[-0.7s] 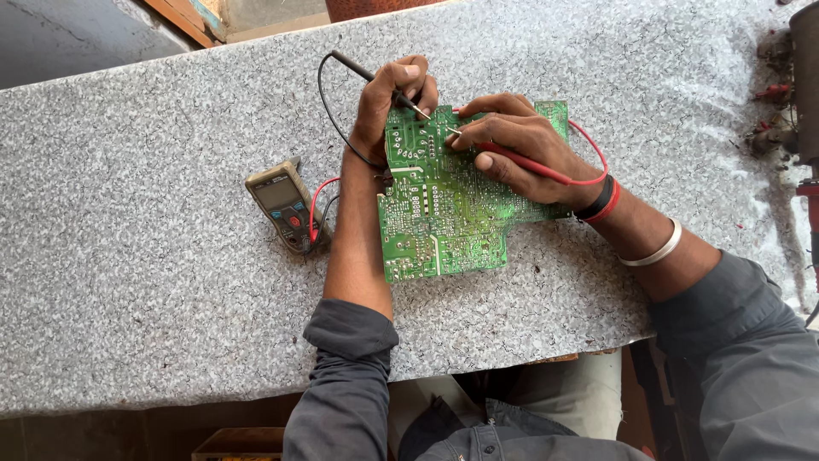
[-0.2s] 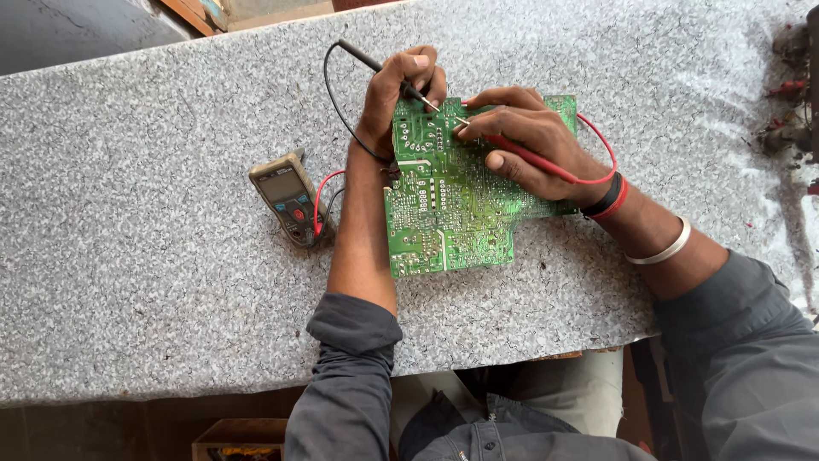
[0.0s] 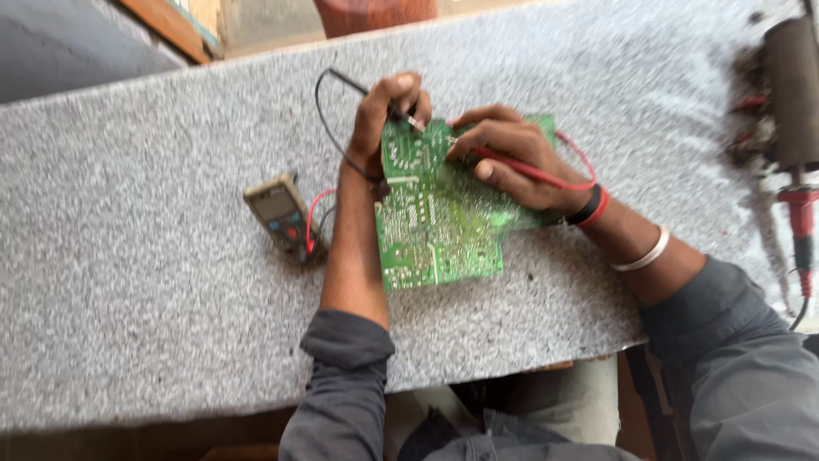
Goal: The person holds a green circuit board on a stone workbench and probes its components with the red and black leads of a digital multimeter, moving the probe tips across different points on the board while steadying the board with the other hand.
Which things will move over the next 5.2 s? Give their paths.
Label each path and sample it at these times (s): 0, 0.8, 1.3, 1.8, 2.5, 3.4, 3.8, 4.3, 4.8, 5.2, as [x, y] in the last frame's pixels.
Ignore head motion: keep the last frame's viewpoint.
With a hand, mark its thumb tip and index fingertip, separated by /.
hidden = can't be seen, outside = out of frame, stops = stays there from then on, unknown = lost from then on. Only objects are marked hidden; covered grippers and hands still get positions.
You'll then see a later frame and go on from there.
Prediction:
red multimeter probe: [514, 164] [540, 138] [553, 149] [582, 122] [560, 146] [554, 149] [580, 137] [571, 141] [568, 139] [548, 158]
black multimeter probe: [376, 99] [378, 96] [396, 103] [389, 100] [383, 99] [383, 100] [393, 102] stops
right hand: [477, 175]/[458, 156] [562, 122]/[484, 134] [510, 134]/[507, 142] [548, 122]/[539, 134] [525, 138]/[503, 146] [522, 144]/[502, 152] [544, 126]/[522, 139] [534, 142]/[515, 157] [530, 140]/[510, 154] [512, 155]/[491, 163]

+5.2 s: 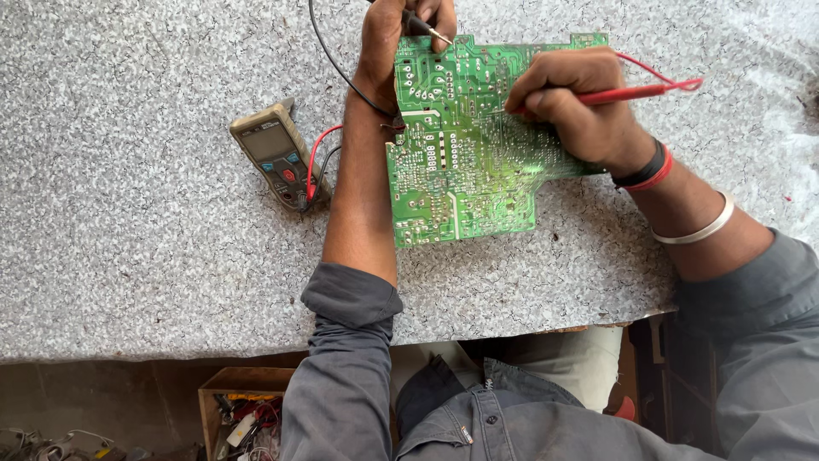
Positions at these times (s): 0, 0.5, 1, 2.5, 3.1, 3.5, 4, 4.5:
red multimeter probe: [589, 99] [575, 99] [569, 97] [601, 86] [552, 110] stops
black multimeter probe: [411, 17] [413, 18] [411, 19] [387, 10] stops
right hand: [546, 93]/[520, 101] [524, 93]/[508, 95] [518, 88]/[507, 92] [552, 77]/[545, 85] [508, 119]/[504, 121] stops

